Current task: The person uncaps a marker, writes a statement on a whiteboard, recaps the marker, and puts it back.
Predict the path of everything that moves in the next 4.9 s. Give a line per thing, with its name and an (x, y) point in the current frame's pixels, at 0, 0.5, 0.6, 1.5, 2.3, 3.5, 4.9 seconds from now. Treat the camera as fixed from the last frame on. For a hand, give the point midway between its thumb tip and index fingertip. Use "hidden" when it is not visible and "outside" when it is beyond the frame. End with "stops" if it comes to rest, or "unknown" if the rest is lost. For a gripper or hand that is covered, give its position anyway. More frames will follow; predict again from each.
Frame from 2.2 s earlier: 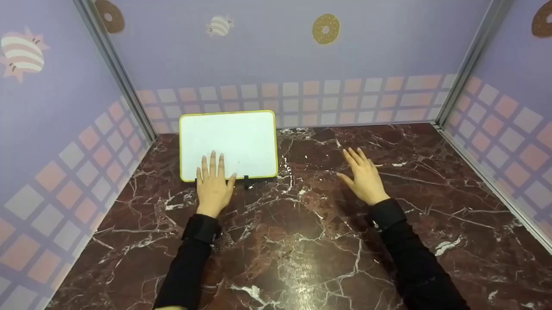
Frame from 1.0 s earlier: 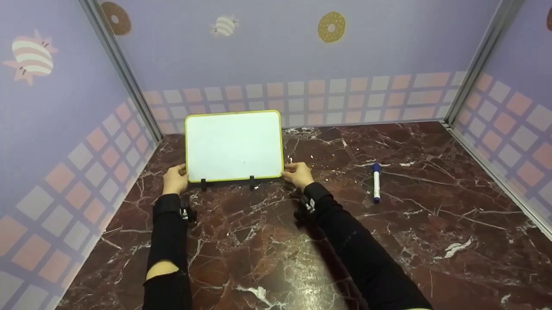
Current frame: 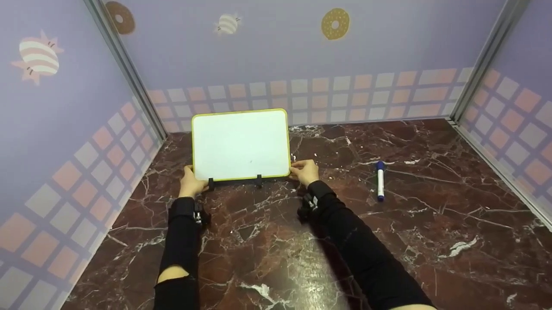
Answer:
yellow-framed whiteboard on black stand: (241, 145) (258, 144) (263, 145) (301, 148) (314, 157) stops
left hand: (197, 171) (214, 170) (219, 170) (256, 174) (267, 185) (241, 161) (235, 159)
right hand: (287, 164) (304, 166) (309, 166) (348, 170) (364, 181) (380, 157) (374, 175)

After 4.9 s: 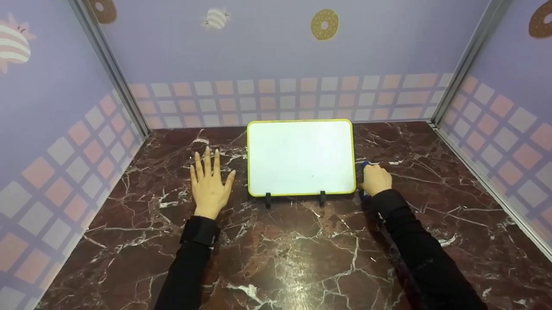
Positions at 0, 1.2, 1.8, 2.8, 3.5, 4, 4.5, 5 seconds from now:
white marker with blue end: (366, 183) (385, 154) (327, 169) (310, 180) (311, 176) (324, 168) stops
blue marker cap: (366, 164) (378, 141) (308, 164) (294, 179) (291, 177) (260, 160) (220, 169) (218, 183)
left hand: (222, 158) (221, 158) (273, 166) (290, 176) (287, 174) (257, 158) (215, 168) (211, 177)
right hand: (360, 175) (382, 158) (330, 170) (314, 177) (316, 171) (328, 165) stops

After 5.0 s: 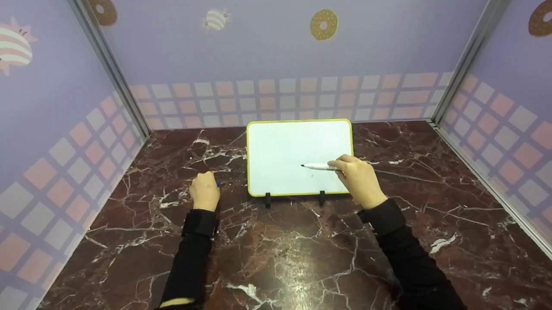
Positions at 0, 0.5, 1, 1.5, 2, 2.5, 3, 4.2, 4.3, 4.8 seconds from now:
white marker with blue end: (323, 167) (322, 168) (322, 168) (312, 175) (305, 185) (310, 183) (309, 175) (310, 163) (305, 160) (282, 156)
blue marker cap: (217, 183) (218, 187) (219, 191) (220, 195) (220, 195) (220, 195) (220, 195) hidden hidden hidden
left hand: (211, 177) (208, 182) (225, 171) (292, 172) (295, 184) (294, 181) (292, 174) (248, 156) (244, 160) (247, 168)
right hand: (329, 165) (328, 166) (328, 166) (318, 171) (305, 181) (307, 179) (311, 167) (301, 155) (293, 152) (271, 151)

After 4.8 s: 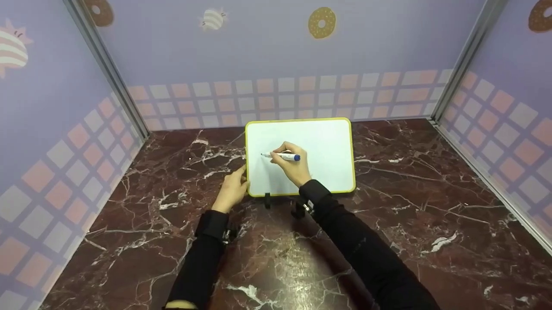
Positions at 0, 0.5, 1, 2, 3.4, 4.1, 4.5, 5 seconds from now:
white marker with blue end: (281, 156) (278, 153) (281, 162) (287, 155) (292, 161) (290, 161) (299, 161) (299, 151)
right hand: (270, 152) (267, 148) (271, 158) (276, 149) (282, 156) (281, 157) (289, 155) (289, 145)

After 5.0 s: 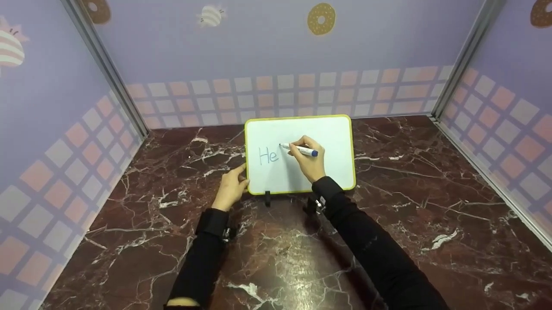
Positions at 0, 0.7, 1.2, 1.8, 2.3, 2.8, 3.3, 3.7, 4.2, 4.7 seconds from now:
white marker with blue end: (299, 149) (303, 160) (306, 149) (307, 157) (316, 157) (317, 156) (313, 157) (331, 153) stops
right hand: (288, 143) (294, 155) (296, 143) (297, 152) (306, 151) (307, 150) (304, 152) (323, 147) stops

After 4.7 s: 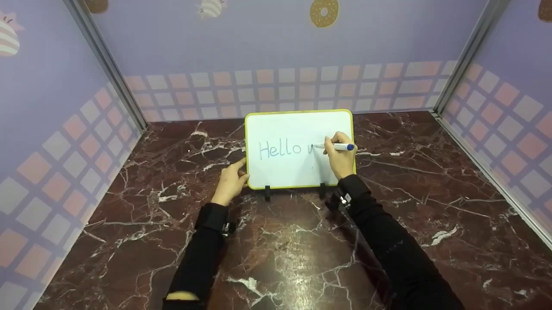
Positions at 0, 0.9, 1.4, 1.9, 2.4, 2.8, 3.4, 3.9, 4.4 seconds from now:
white marker with blue end: (334, 146) (338, 145) (343, 146) (342, 150) (344, 145) (347, 145) (349, 148) (355, 144) (353, 141)
right hand: (326, 141) (331, 139) (336, 140) (338, 144) (338, 138) (341, 139) (344, 142) (349, 137) (346, 134)

